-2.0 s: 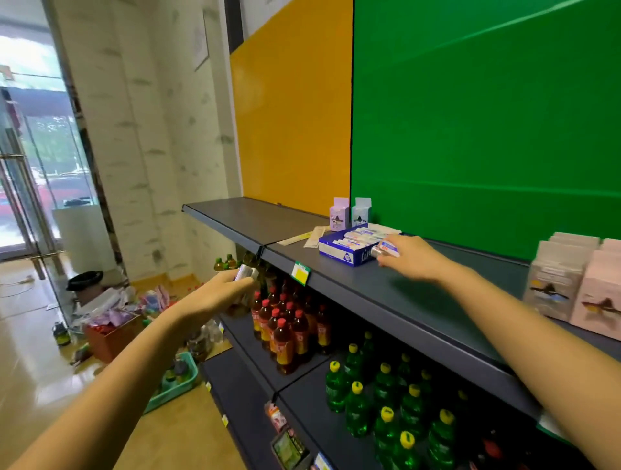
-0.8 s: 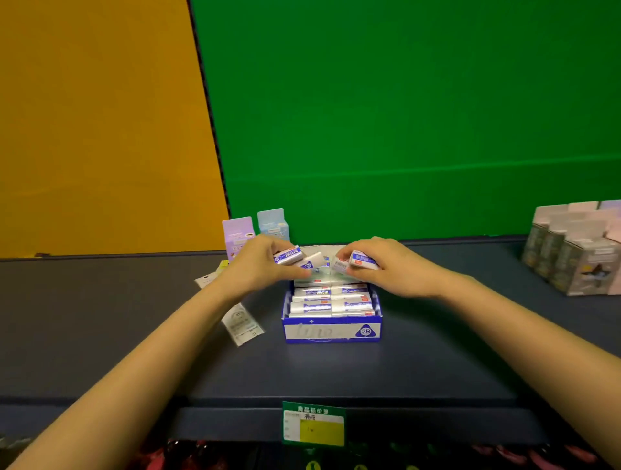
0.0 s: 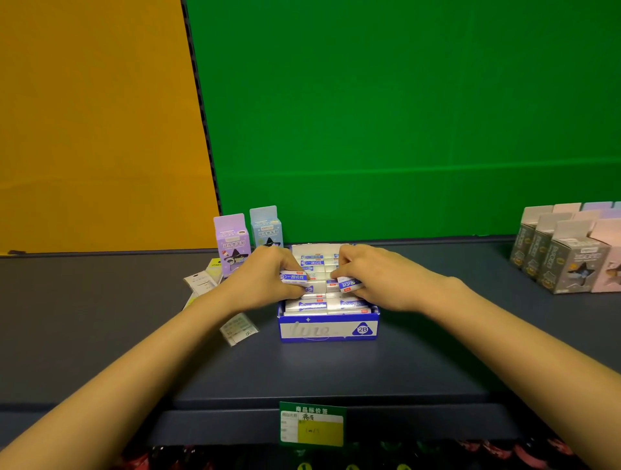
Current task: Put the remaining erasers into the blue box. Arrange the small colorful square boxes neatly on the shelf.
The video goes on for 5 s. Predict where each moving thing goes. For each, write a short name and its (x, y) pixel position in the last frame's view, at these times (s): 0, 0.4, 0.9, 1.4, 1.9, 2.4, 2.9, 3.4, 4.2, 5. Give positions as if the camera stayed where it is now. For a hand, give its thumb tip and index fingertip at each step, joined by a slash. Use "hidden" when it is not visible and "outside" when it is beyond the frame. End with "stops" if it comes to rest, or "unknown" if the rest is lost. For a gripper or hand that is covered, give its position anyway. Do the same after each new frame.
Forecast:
white erasers in blue sleeves: (295, 279) (297, 282) (291, 259) (305, 284) (309, 291) (314, 289) (316, 295) (314, 296) (307, 286) (307, 286)
white erasers in blue sleeves: (347, 284) (354, 282) (347, 266) (342, 285) (341, 290) (340, 289) (340, 294) (339, 294) (344, 284) (344, 284)
small purple box: (233, 244) (233, 244) (233, 244) (233, 244) (233, 244) (233, 244) (233, 244) (233, 244) (235, 245) (221, 207)
small light blue box: (267, 230) (267, 230) (267, 230) (267, 230) (267, 230) (267, 230) (267, 230) (267, 230) (267, 230) (268, 202)
left hand: (309, 285)/(312, 274) (308, 287)/(307, 283) (311, 258)/(295, 269) (310, 282)/(313, 274) (313, 294)/(316, 281) (318, 287)/(319, 280) (315, 295)/(319, 290) (308, 296)/(310, 300) (245, 252)/(212, 207) (227, 216)/(217, 197)
right hand: (337, 285)/(331, 274) (343, 284)/(338, 281) (320, 275)/(332, 266) (340, 291)/(332, 274) (340, 288)/(332, 278) (340, 289)/(333, 279) (341, 290)/(333, 281) (341, 291)/(340, 293) (282, 238)/(288, 208) (263, 202)/(272, 183)

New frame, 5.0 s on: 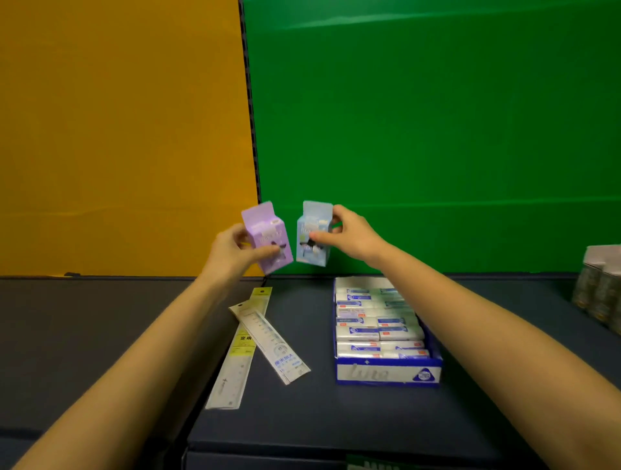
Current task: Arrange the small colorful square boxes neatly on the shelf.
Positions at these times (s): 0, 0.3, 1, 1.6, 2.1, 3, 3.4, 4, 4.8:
small purple box: (269, 238) (320, 216) outside outside outside outside outside outside outside
small light blue box: (314, 235) (390, 222) outside outside outside outside outside outside outside
left hand: (277, 249)/(267, 230) (326, 221)/(320, 207) outside outside outside outside outside outside outside
right hand: (311, 235)/(318, 216) (389, 211)/(387, 198) outside outside outside outside outside outside outside

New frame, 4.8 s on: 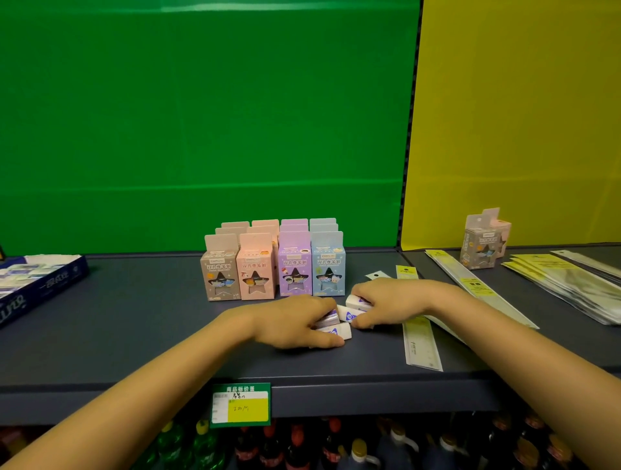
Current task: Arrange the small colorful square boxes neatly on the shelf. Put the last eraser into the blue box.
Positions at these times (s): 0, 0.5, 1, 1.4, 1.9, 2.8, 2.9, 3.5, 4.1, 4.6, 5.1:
white erasers in blue sleeves: (333, 326) (302, 314) (85, 311) outside outside outside outside outside outside outside outside
white erasers in blue sleeves: (355, 309) (346, 295) (216, 283) (28, 318) outside outside outside outside outside outside outside
left hand: (346, 338)/(328, 326) (314, 324)/(297, 315) (111, 308)/(109, 322) outside outside outside outside outside outside outside outside
right hand: (349, 323)/(360, 313) (340, 310)/(349, 297) (185, 294)/(197, 300) outside outside outside outside outside outside outside outside

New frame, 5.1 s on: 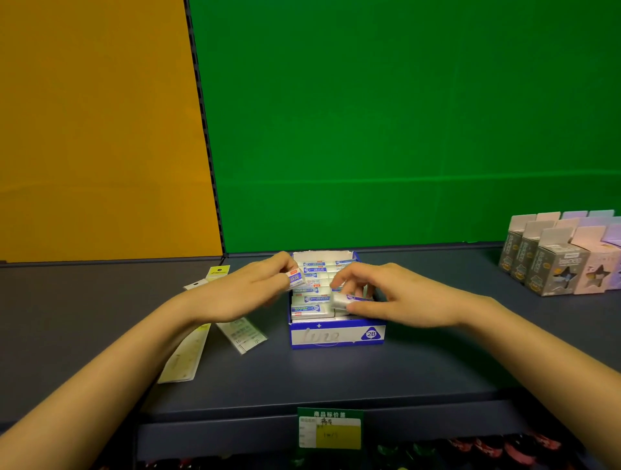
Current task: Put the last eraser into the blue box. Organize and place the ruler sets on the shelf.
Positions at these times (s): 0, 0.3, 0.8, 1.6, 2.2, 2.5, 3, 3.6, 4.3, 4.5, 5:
white erasers in blue sleeves: (295, 278) (306, 293) (311, 308) (321, 315) (318, 316) (313, 318) hidden hidden hidden hidden hidden
white erasers in blue sleeves: (349, 301) (353, 308) (352, 313) (354, 314) (355, 313) (356, 314) hidden hidden hidden hidden hidden
long ruler in yellow-labeled sleeve: (196, 328) (196, 328) (196, 328) (196, 328) (196, 328) (195, 326) (193, 323) (189, 318) (337, 250) (494, 278) outside
short ruler in white sleeve: (234, 328) (234, 328) (234, 328) (234, 328) (234, 328) (234, 328) (220, 316) (217, 309) (483, 284) outside outside
left hand: (296, 277)/(298, 284) (307, 294)/(313, 284) (320, 313)/(323, 299) (312, 313)/(326, 310) (286, 309)/(319, 304) (229, 302)/(260, 297) (207, 325)/(178, 340) (196, 334)/(176, 335) (336, 259)/(350, 265) (475, 293)/(506, 303) outside
right hand: (341, 303)/(328, 288) (354, 315)/(341, 303) (354, 320)/(347, 309) (357, 316)/(349, 310) (344, 307)/(343, 308) (294, 278)/(289, 285) (212, 317)/(240, 301) (208, 322)/(231, 310) (472, 278)/(458, 279) outside outside

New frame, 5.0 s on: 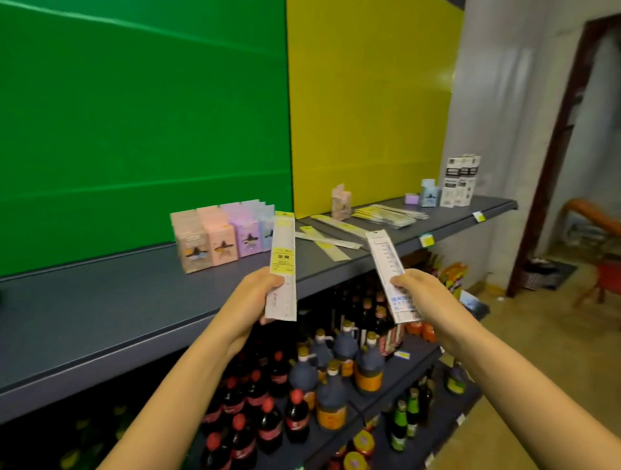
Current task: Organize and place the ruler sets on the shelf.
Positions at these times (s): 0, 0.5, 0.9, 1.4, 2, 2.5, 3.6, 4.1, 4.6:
long ruler in yellow-labeled sleeve: (282, 266) (357, 219) (354, 211) (346, 220) (342, 227) (338, 231) stops
short ruler in white sleeve: (393, 276) (440, 227) (437, 204) (421, 190) (413, 200) (409, 205) (415, 204) stops
left hand: (281, 278)/(294, 280) (370, 224)/(375, 230) (370, 211)/(372, 215) (366, 216)/(363, 229) (356, 217)/(360, 227) (354, 219)/(357, 227) (336, 242)/(322, 251) (336, 247)/(332, 250) (334, 243)/(331, 248)
right hand: (390, 276)/(390, 287) (438, 227)/(434, 235) (436, 205)/(432, 211) (416, 192)/(413, 195) (410, 202)/(403, 202) (405, 205)/(400, 204) (342, 235)/(339, 237) (333, 241)/(327, 237) (337, 224)/(332, 227)

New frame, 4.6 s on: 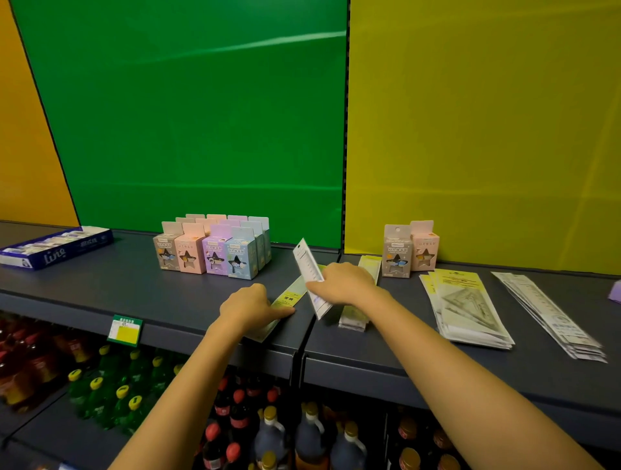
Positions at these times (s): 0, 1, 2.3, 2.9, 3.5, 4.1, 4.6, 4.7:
long ruler in yellow-labeled sleeve: (286, 299) (291, 298) (357, 286) (361, 291) stops
short ruler in white sleeve: (312, 278) (390, 260) (558, 288) (553, 311) (544, 314) (535, 307) (522, 308) (522, 310)
stack of white-sleeved rulers: (550, 319) (550, 319) (550, 319) (550, 319) (538, 319) (527, 314) (514, 315) (514, 316)
left hand: (295, 305)/(261, 310) (293, 303)/(271, 304) (350, 279)/(346, 296) (356, 282)/(341, 300) (523, 293)/(518, 311) (566, 313)/(542, 310) (551, 301)/(520, 293) (557, 303)/(522, 294)
right hand: (308, 280)/(325, 282) (381, 262)/(392, 279) (566, 289)/(564, 307) (566, 308)/(573, 327) (585, 314)/(590, 330) (595, 315)/(568, 311) (561, 297)/(575, 311) (562, 297)/(578, 306)

